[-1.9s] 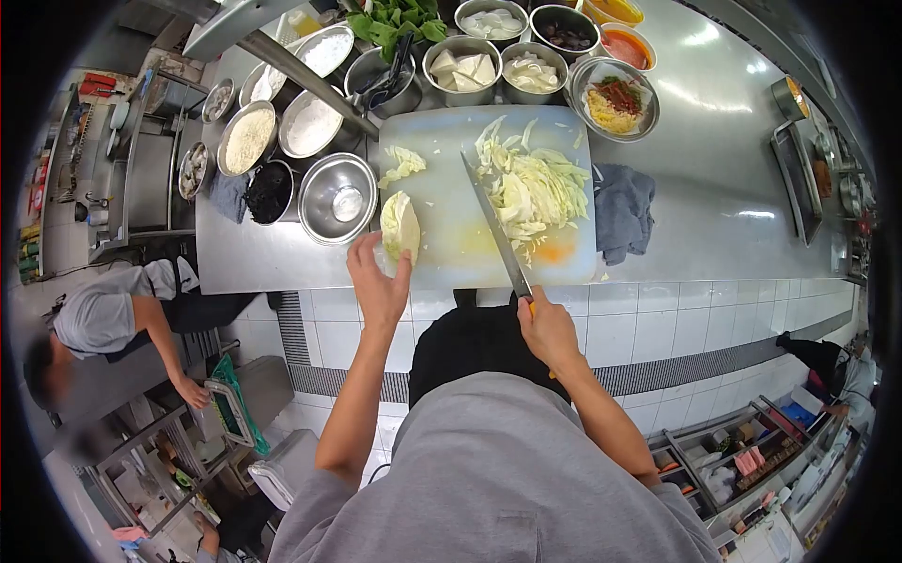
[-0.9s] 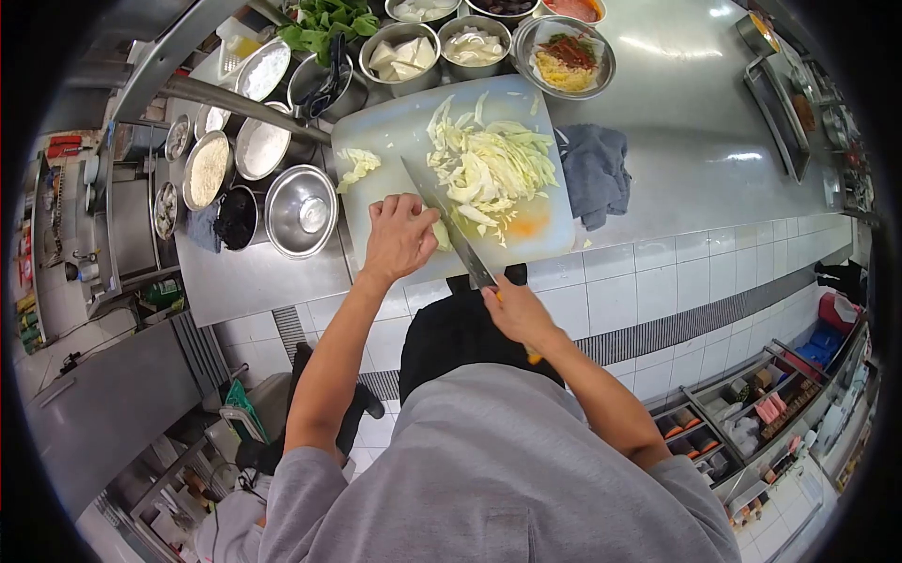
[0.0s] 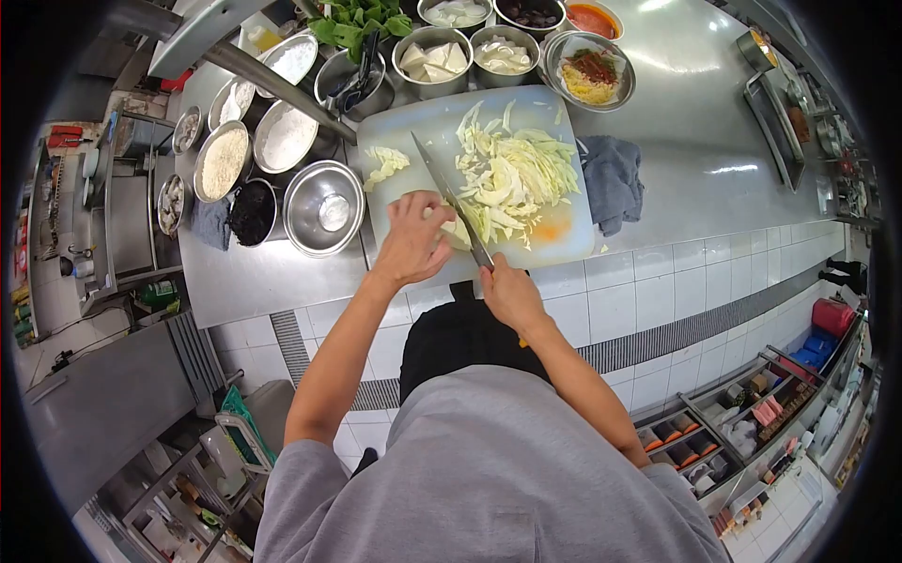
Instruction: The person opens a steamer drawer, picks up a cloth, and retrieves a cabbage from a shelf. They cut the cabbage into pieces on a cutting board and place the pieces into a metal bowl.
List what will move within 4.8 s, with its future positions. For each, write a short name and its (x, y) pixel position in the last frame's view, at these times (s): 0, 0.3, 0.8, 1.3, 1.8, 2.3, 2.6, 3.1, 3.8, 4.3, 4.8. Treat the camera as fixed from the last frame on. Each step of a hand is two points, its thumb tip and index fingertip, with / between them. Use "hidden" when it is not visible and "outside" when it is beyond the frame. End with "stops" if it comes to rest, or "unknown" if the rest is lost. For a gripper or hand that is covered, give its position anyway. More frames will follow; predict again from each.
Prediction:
knife with orange handle: (469, 236) (487, 242) (491, 228) (476, 225) (469, 225) (476, 240) (463, 228) (519, 218) (477, 308) (461, 285) (451, 264)
small cabbage piece: (385, 165) (385, 165) (385, 165) (385, 165) (385, 165) (385, 165) (385, 165) (396, 162) (407, 188) (405, 196) (408, 187)
left hand: (443, 232)/(452, 217) (431, 236)/(450, 216) (437, 231)/(459, 213) (429, 226)/(451, 211) (427, 222)/(446, 215) (425, 214)/(441, 206) (424, 214)/(438, 205) (383, 176)/(394, 158) (391, 189)/(394, 180) (388, 201)/(377, 202) (388, 199)/(377, 202)
right hand: (487, 268)/(498, 268) (502, 280)/(514, 279) (499, 267)/(510, 264) (485, 264)/(497, 263) (474, 264)/(486, 264) (485, 277)/(500, 276) (467, 264)/(481, 264) (523, 275)/(541, 272) (502, 357)/(515, 354) (480, 335)/(491, 336) (462, 302)/(475, 302)

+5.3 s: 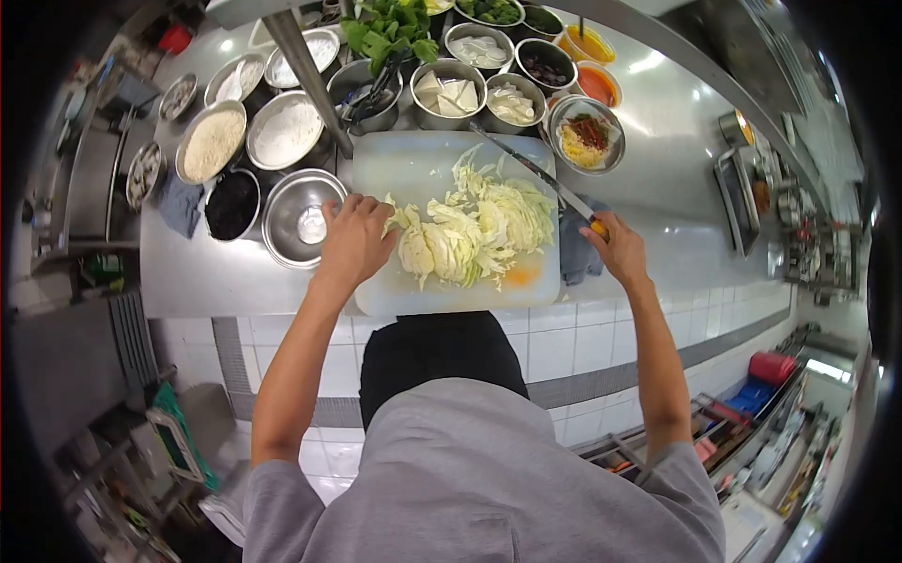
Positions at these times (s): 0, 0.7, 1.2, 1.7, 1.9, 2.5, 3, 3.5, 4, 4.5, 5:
shredded cabbage: (482, 229) (482, 229) (482, 229) (482, 229) (482, 229) (482, 229) (467, 218) (479, 223) (464, 223) (461, 242) (481, 232)
deep metal bowl of cabbage: hidden outside outside outside (486, 62) (409, 154) stops
left hand: (389, 233)/(385, 217) (389, 306)/(377, 300) (391, 314)/(380, 309) (399, 287)/(386, 283) (451, 280)/(396, 268) (469, 256)/(422, 224) (465, 255)/(429, 217) (466, 254)/(429, 218) (464, 256)/(427, 219) (461, 249)/(415, 226) (434, 136)/(374, 133)
right hand: (584, 234)/(596, 223) outside outside outside (545, 81)/(539, 68) (460, 185)/(446, 172) (486, 235)/(497, 180) (506, 220)/(516, 176) (433, 159)/(425, 104) (401, 162)/(402, 121) (432, 115)/(427, 103)

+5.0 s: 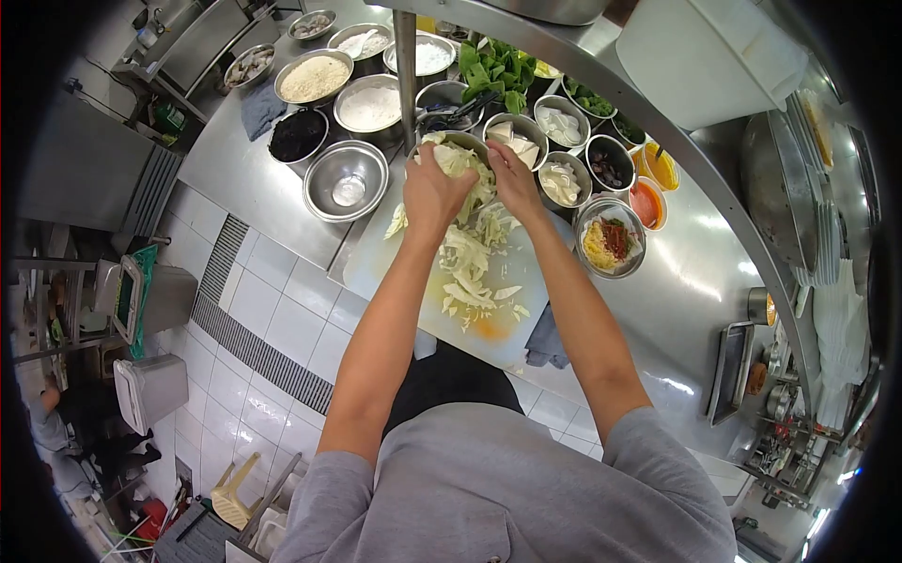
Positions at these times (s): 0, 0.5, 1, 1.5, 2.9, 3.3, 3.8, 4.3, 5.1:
shredded cabbage: (468, 260) (468, 260) (468, 260) (475, 272) (476, 268) (501, 262) (457, 157) (448, 151) (456, 195)
left hand: (475, 169)/(433, 142) (435, 157)/(404, 141) (398, 166)/(398, 174) (445, 255)/(439, 235) (487, 284)/(480, 234) (513, 263)/(510, 236) (472, 144)/(469, 131) (471, 175)/(464, 143) (456, 168)/(447, 146)
right hand: (486, 154)/(490, 145) (449, 193)/(463, 147) (499, 196)/(497, 167) (501, 275)/(503, 250) (494, 258)/(493, 239) (527, 253)/(517, 240) (483, 128)/(472, 135) (471, 145)/(471, 135) (454, 163)/(456, 142)

